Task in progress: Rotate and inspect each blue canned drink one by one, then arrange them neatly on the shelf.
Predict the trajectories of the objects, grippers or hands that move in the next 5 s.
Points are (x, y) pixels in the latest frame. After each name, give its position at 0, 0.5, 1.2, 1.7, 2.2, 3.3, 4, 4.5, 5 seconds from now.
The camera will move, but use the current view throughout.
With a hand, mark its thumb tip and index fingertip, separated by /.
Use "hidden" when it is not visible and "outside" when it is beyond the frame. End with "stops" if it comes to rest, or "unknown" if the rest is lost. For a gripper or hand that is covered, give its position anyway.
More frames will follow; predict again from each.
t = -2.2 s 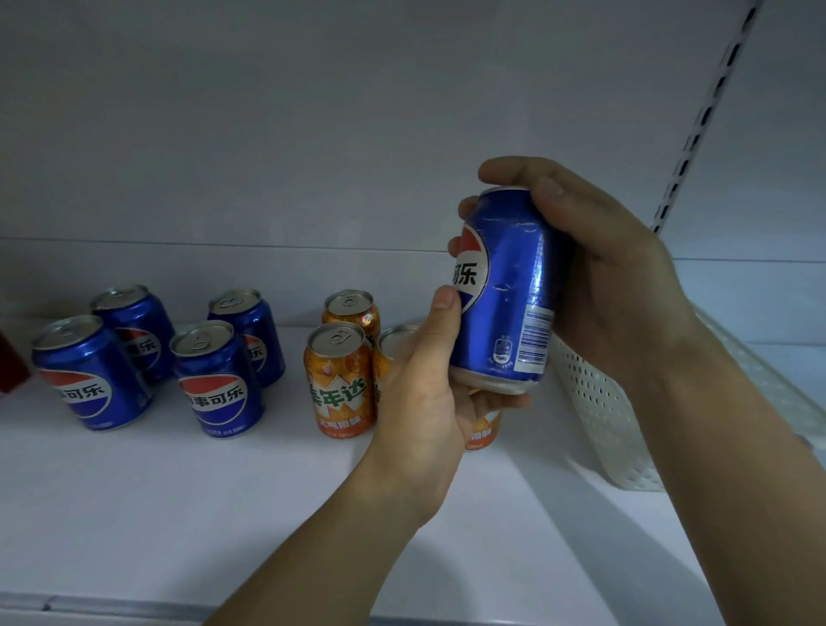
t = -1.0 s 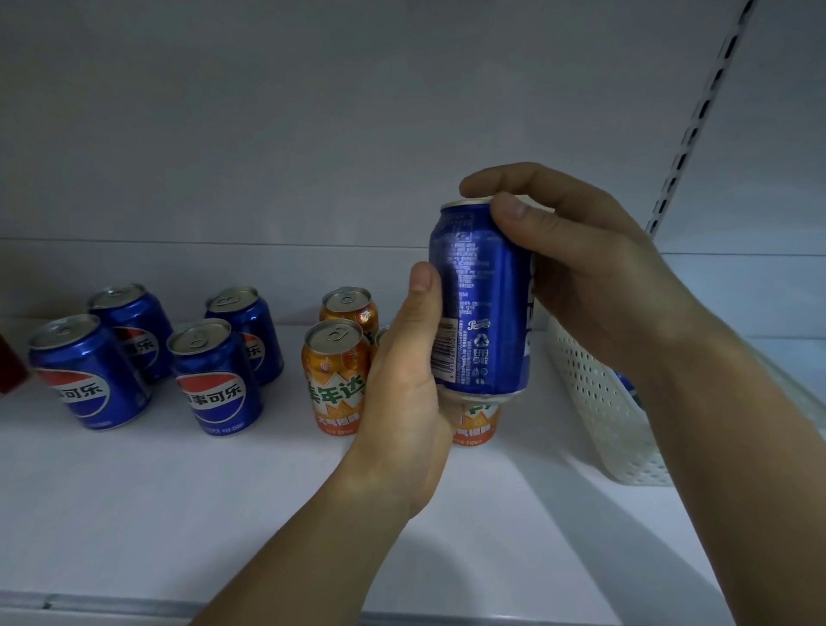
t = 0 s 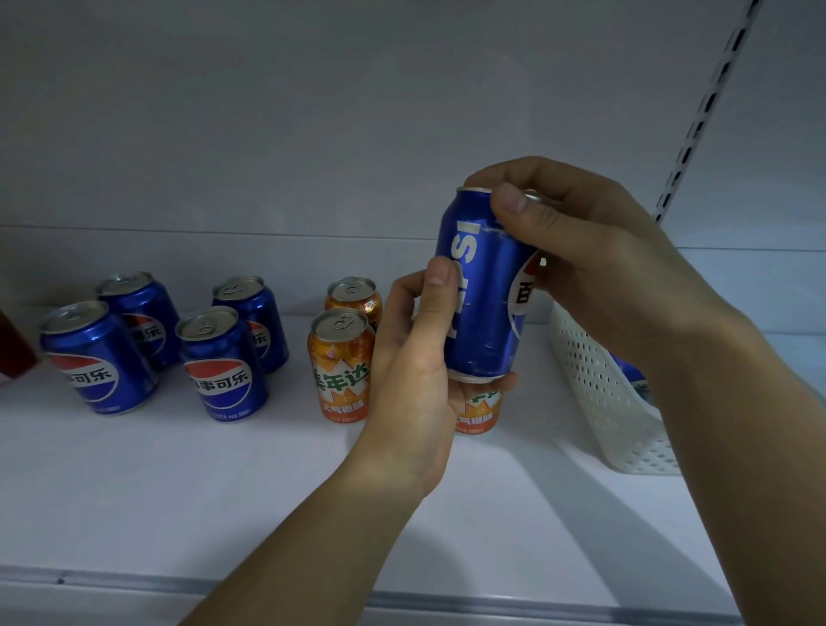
blue Pepsi can: (485, 285) (492, 286) (485, 290) (476, 243) (467, 230) (417, 227) (233, 230) (86, 241) (155, 278)
left hand: (441, 270)/(464, 263) (439, 276)/(467, 265) (435, 286)/(491, 282) (491, 287)/(403, 205) (472, 278)/(385, 195) (406, 288)/(367, 200) (311, 299)/(215, 200) (73, 320)/(18, 293) (112, 347)/(138, 328)
right hand: (504, 199)/(472, 195) (517, 192)/(479, 183) (515, 191)/(480, 189) (551, 200)/(511, 192) (525, 171)/(472, 202) (388, 261)/(436, 133) (160, 158)/(163, 87) (25, 165)/(51, 146) (110, 240)/(139, 219)

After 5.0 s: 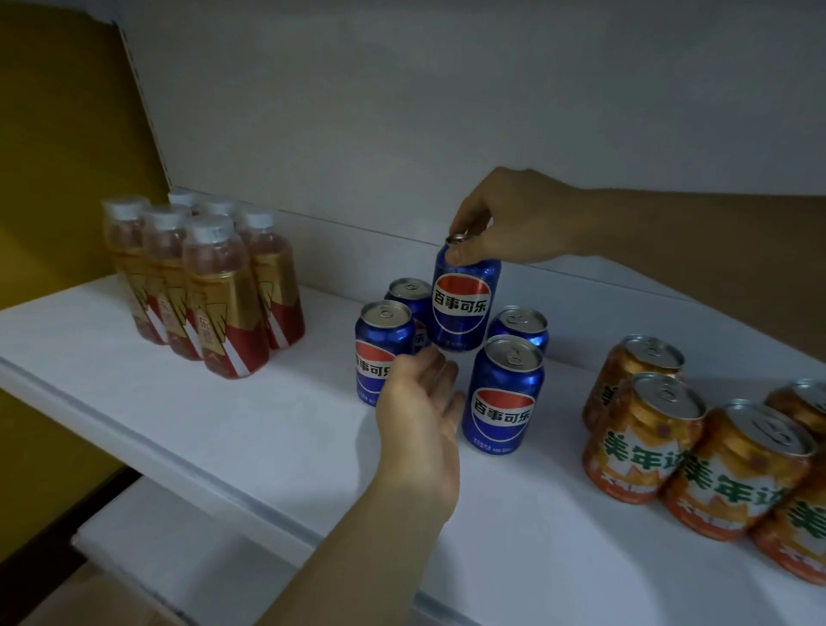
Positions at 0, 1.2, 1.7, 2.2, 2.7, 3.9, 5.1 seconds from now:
blue Pepsi can: (463, 294) (458, 338) (458, 341) (463, 330) stops
blue Pepsi can: (383, 351) (383, 351) (383, 351) (383, 351) (382, 355) outside outside
left hand: (433, 354)/(441, 338) (436, 365)/(452, 360) (435, 366)/(452, 364) (432, 382)/(440, 377) (381, 390)/(363, 366) outside outside
right hand: (444, 253)/(453, 235) (439, 311)/(453, 286) (436, 316)/(455, 293) (405, 284)/(418, 254) (362, 330)/(355, 304) outside outside

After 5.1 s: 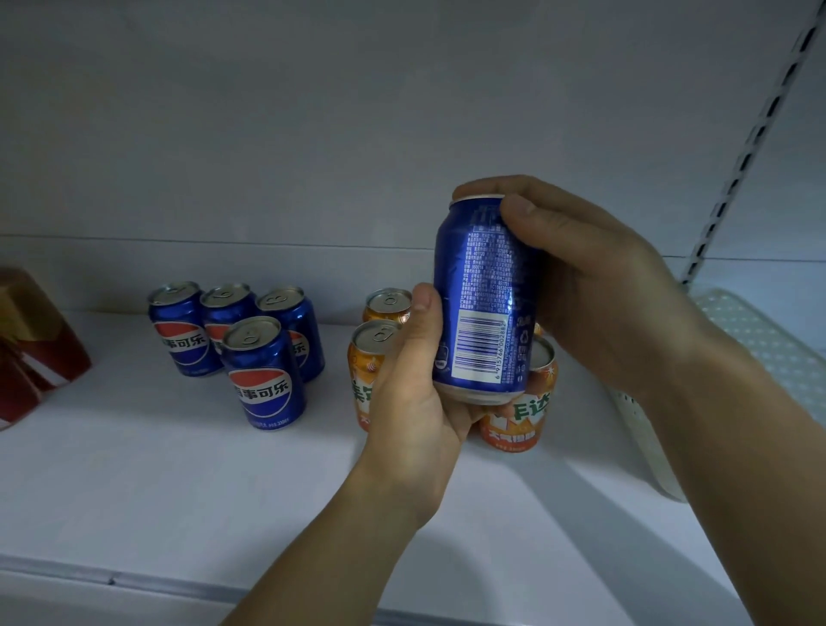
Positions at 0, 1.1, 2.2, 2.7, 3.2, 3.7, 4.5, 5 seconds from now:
blue Pepsi can: (485, 299) (475, 301) (460, 310) (470, 269) (464, 278) (482, 261) (443, 273) (229, 286)
left hand: (436, 303)/(492, 288) (433, 276)/(464, 281) (412, 301)/(464, 290) (486, 317)/(435, 261) (485, 323)/(403, 227) (465, 313)/(394, 233) (447, 346)/(398, 257) unknown
right hand: (506, 218)/(461, 207) (484, 218)/(465, 211) (496, 215)/(445, 215) (527, 183)/(491, 182) (538, 237)/(491, 237) (551, 205)/(518, 230) (442, 343)/(417, 204) unknown

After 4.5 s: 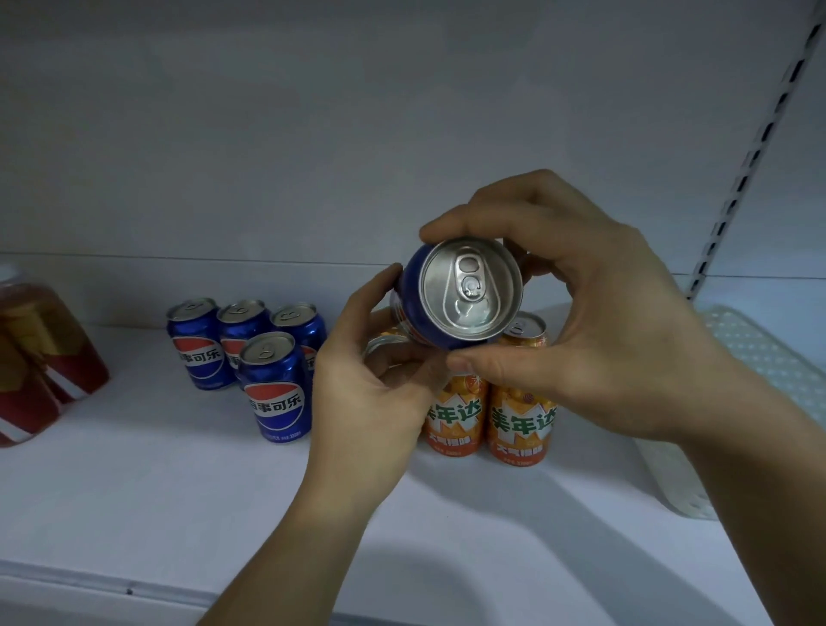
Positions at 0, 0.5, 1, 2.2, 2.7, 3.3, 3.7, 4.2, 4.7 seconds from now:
blue Pepsi can: (454, 294) (266, 305) (89, 315) (143, 387) (159, 380) stops
blue Pepsi can: (200, 343) (200, 343) (200, 343) (200, 343) (200, 343) (198, 338) (200, 338) (164, 250) (373, 273)

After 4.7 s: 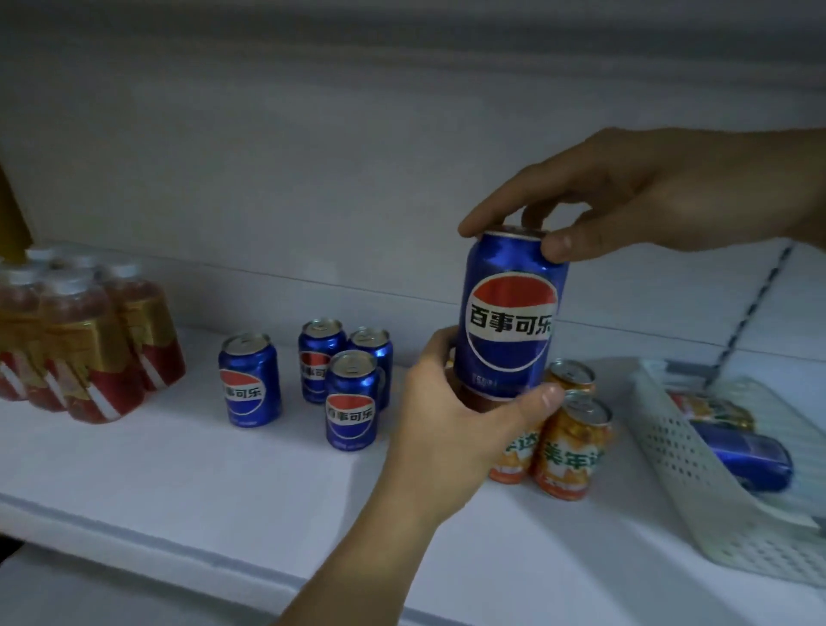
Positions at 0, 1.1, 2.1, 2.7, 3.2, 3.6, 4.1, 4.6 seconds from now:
blue Pepsi can: (508, 316) (651, 369) (646, 361) (643, 361) (647, 369) (650, 374) (661, 376) (650, 367)
left hand: (542, 405)/(496, 338) (606, 415)/(552, 340) (636, 412)/(571, 340) (637, 417)/(573, 347) (648, 423)/(566, 349) (627, 425)/(569, 356) (652, 429)/(581, 349) (635, 421)/(554, 338)
right hand: (541, 251)/(468, 230) (650, 339)/(633, 290) (653, 302)/(602, 276) (645, 304)/(602, 271) (637, 303)/(602, 274) (638, 308)/(598, 281) (644, 307)/(601, 281) (633, 306)/(610, 284)

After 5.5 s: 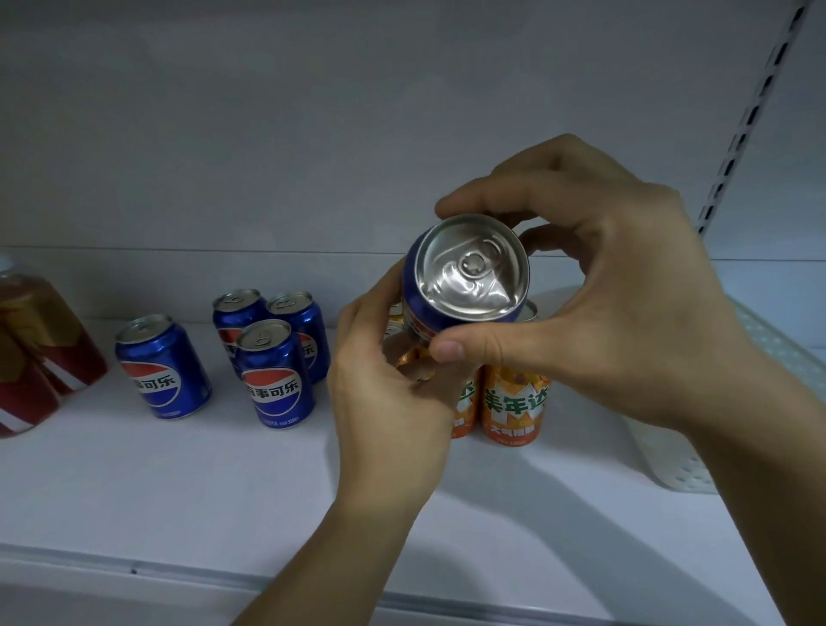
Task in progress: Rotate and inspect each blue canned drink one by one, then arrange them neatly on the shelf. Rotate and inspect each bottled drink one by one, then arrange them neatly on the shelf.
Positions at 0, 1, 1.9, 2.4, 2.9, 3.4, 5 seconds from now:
blue Pepsi can: (458, 284) (461, 287) (491, 265) (496, 261) (750, 317) (719, 388) hidden
left hand: (474, 341)/(421, 270) (493, 325)/(399, 232) (495, 331)/(443, 249) (515, 334)/(435, 240) (645, 373)/(667, 322) (680, 396)/(662, 373) (157, 487)/(174, 436)
right hand: (433, 346)/(438, 202) (544, 276)/(494, 226) (480, 283)/(503, 130) (505, 354)/(506, 186) (771, 370)/(706, 260) (734, 423)/(670, 367) (199, 376)/(202, 330)

